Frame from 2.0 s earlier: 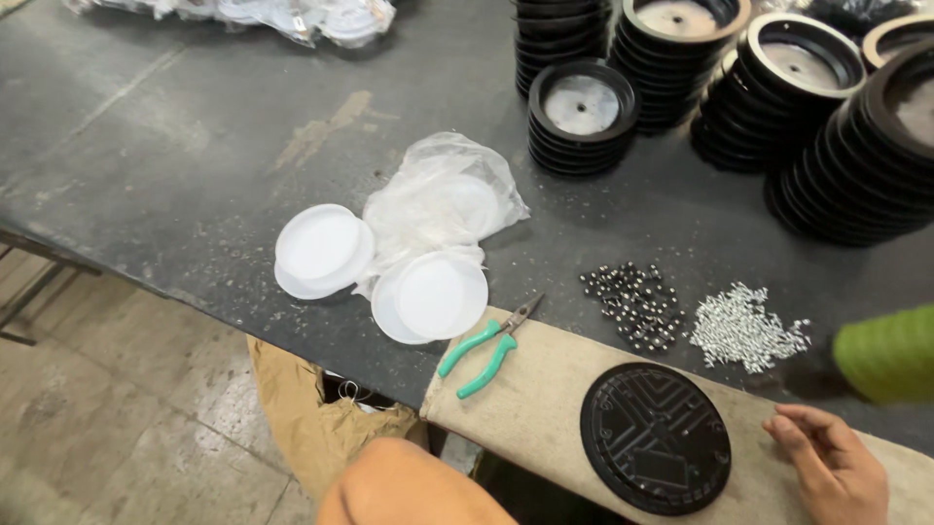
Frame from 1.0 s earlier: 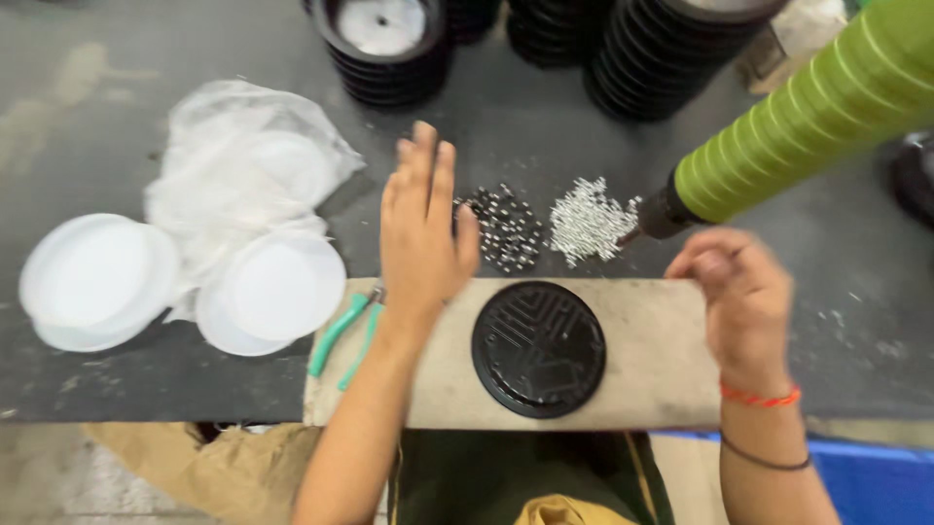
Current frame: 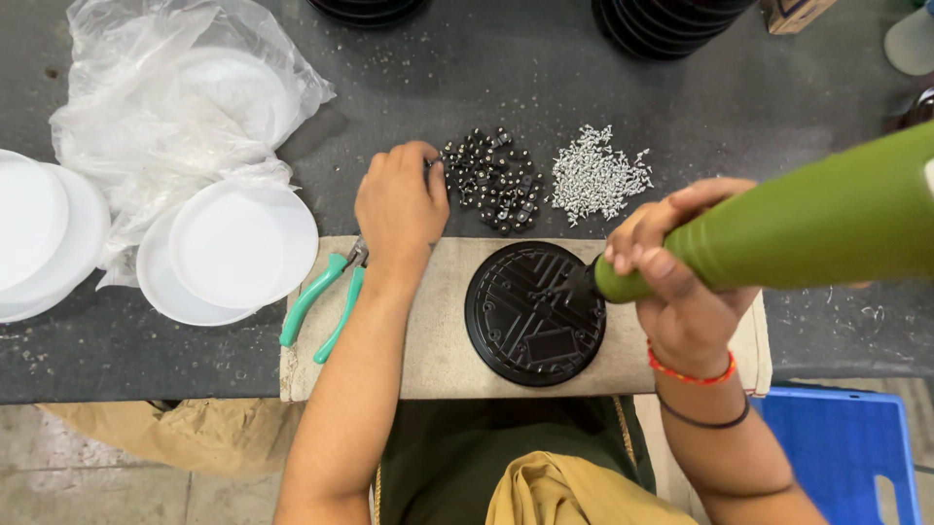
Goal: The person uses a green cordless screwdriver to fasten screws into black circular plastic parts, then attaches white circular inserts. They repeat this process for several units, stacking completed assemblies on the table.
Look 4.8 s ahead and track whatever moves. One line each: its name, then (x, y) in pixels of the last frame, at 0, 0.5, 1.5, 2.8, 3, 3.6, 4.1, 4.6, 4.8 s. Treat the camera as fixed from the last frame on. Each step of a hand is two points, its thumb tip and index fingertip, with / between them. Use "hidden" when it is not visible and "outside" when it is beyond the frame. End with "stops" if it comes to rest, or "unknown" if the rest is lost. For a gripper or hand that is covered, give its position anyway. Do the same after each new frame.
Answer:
green electric screwdriver: (795, 222) (762, 227) (770, 231) (831, 224) (873, 243) (859, 247) (850, 254) (838, 255) (852, 253)
left hand: (439, 167)/(433, 159) (389, 127)/(473, 136) (450, 187)/(442, 160) (465, 200)/(467, 186) (531, 284)/(530, 269) (531, 308)/(536, 293) (534, 303)/(538, 286) (532, 307)/(547, 284) (534, 301)/(547, 282)
right hand: (651, 251)/(684, 211) (628, 253)/(664, 223) (645, 252)/(686, 220) (630, 247)/(676, 220) (690, 243)/(737, 214) (656, 251)/(699, 226) (652, 256)/(694, 229) stops

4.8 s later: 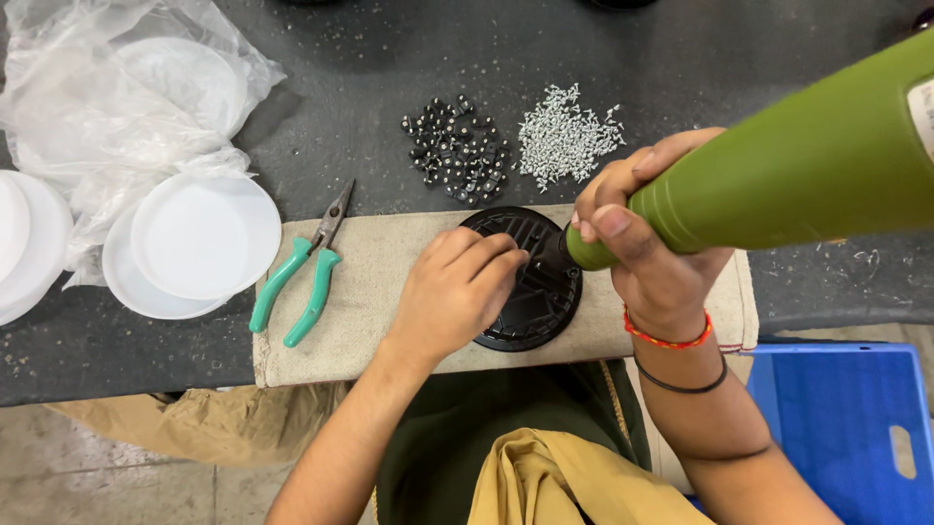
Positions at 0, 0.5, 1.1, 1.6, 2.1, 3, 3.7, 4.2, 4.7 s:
green electric screwdriver: (781, 169) (774, 172) (757, 172) (733, 178) (708, 184) (691, 202) (687, 199) (672, 198) (671, 156)
left hand: (508, 271)/(517, 249) (512, 266)/(512, 251) (508, 273)/(508, 259) (509, 274)/(506, 263) (509, 276)/(506, 265) (513, 282)/(509, 266) (478, 270)/(480, 238) stops
right hand: (604, 209)/(650, 176) (603, 210)/(650, 176) (588, 205)/(630, 173) (592, 201)/(637, 173) (592, 204)/(634, 177) (615, 202)/(657, 174) (621, 196)/(661, 169) (602, 197)/(641, 168) (578, 189)/(617, 159)

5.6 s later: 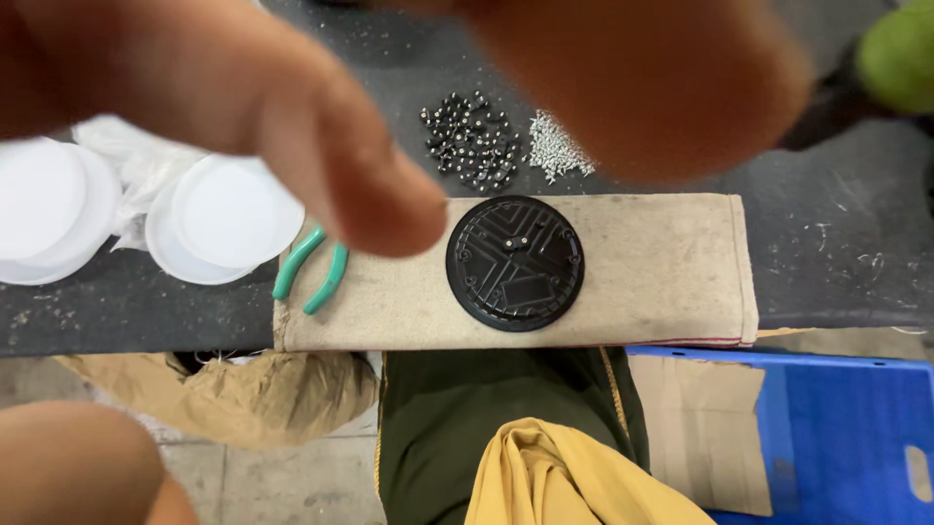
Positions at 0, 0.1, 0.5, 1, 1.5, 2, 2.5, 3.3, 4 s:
black circular plastic housing: (515, 262) (515, 262) (515, 262) (515, 262) (515, 262) (516, 272) (504, 256) (483, 233) (488, 236)
right hand: (511, 100)/(538, 32) (385, 99)/(396, 39) outside outside outside (537, 291)/(551, 242) (576, 333)/(581, 245) (534, 267)/(551, 225) (554, 259)/(562, 223)

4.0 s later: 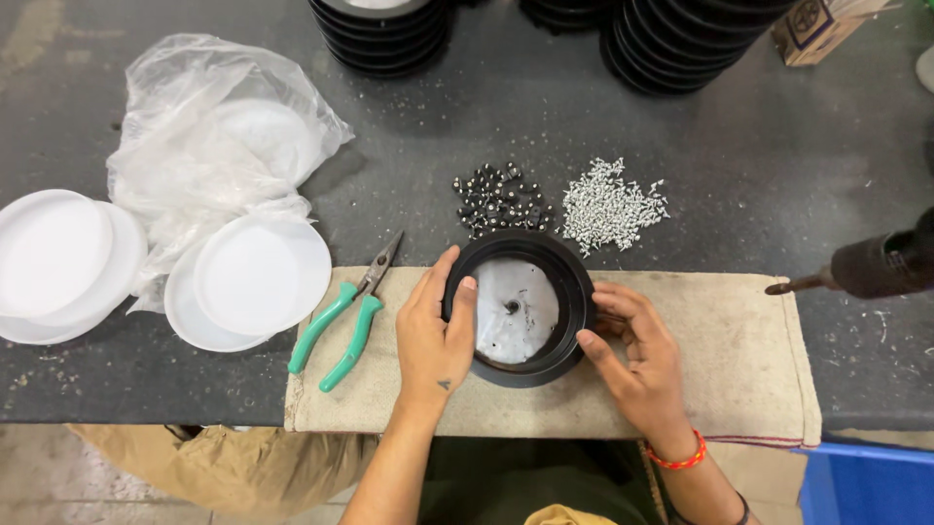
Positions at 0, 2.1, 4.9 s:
right hand: (586, 334)/(595, 296) (567, 303)/(574, 263) (784, 413)/(827, 267)

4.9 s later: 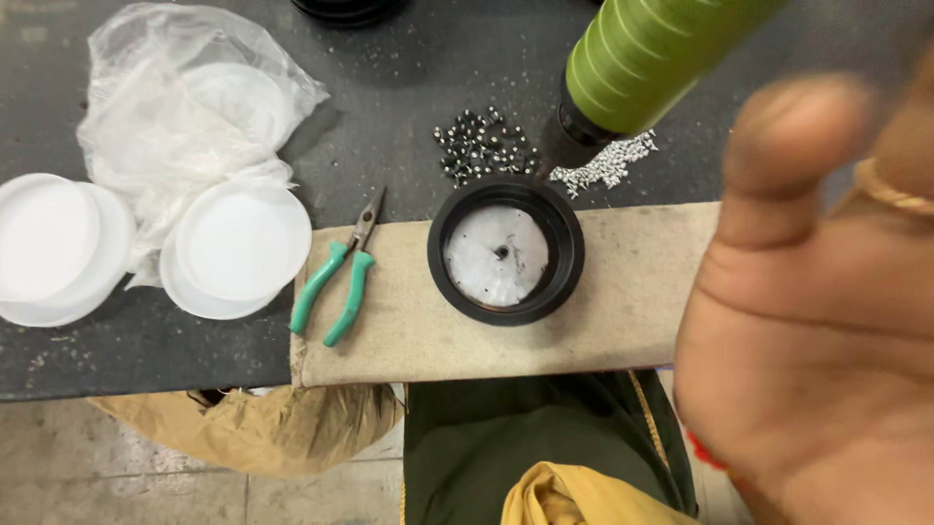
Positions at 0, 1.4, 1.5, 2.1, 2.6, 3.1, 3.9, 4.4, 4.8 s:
black circular plastic housing: (505, 251) (505, 251) (505, 251) (505, 251) (508, 249) (551, 279) (559, 288) (553, 276) (560, 281)
white circular insert: (242, 242) (458, 271) (501, 289) (540, 293) (581, 251) (584, 301) (580, 310) (583, 293) (578, 298)
left hand: outside (414, 344)/(406, 332) (462, 343)/(457, 332) (512, 324)/(512, 308) (462, 253)/(434, 243) (562, 334)/(546, 266) (566, 354)/(541, 275) (547, 328)/(537, 264) (554, 337)/(543, 269)
right hand: (752, 314)/(792, 161) (536, 291)/(546, 223) (544, 298)/(547, 238) (586, 309)/(581, 277) (635, 258)/(634, 235) (598, 294)/(616, 259) (590, 293)/(623, 255) (595, 290)/(621, 247) (577, 295)/(610, 255)

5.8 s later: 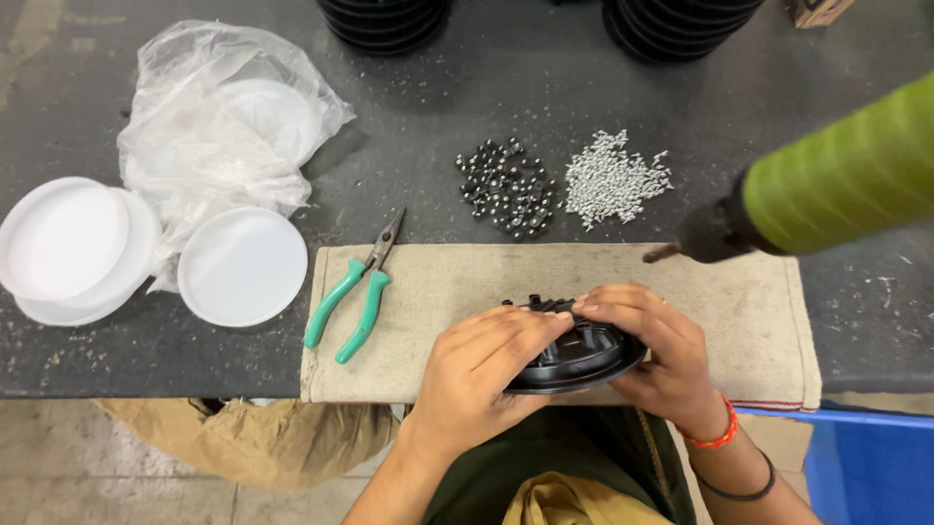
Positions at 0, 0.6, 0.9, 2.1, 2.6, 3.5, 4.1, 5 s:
green electric screwdriver: (839, 175) (839, 175) (839, 175) (839, 175) (900, 174) (871, 213) (878, 178) (855, 42)
black circular plastic housing: (572, 350) (574, 336) (573, 338) (571, 328) (572, 317) (579, 308) (580, 299) (557, 323)
small silver screw: hidden (632, 211) (630, 247) (576, 340) (581, 324) (592, 312) (592, 304) hidden
left hand: (558, 389)/(560, 317) (568, 372)/(571, 298) (575, 370)/(570, 300) (570, 360)/(565, 288) (560, 346)/(568, 273) (577, 340)/(576, 264) (596, 331)/(581, 260) (537, 359)/(511, 287)
right hand: (589, 358)/(589, 309) (639, 214)/(640, 201) (641, 247)/(641, 238) (750, 309)/(776, 279) (814, 234)/(804, 186) (733, 261)/(748, 212) (710, 248)/(735, 204) (596, 359)/(607, 313)

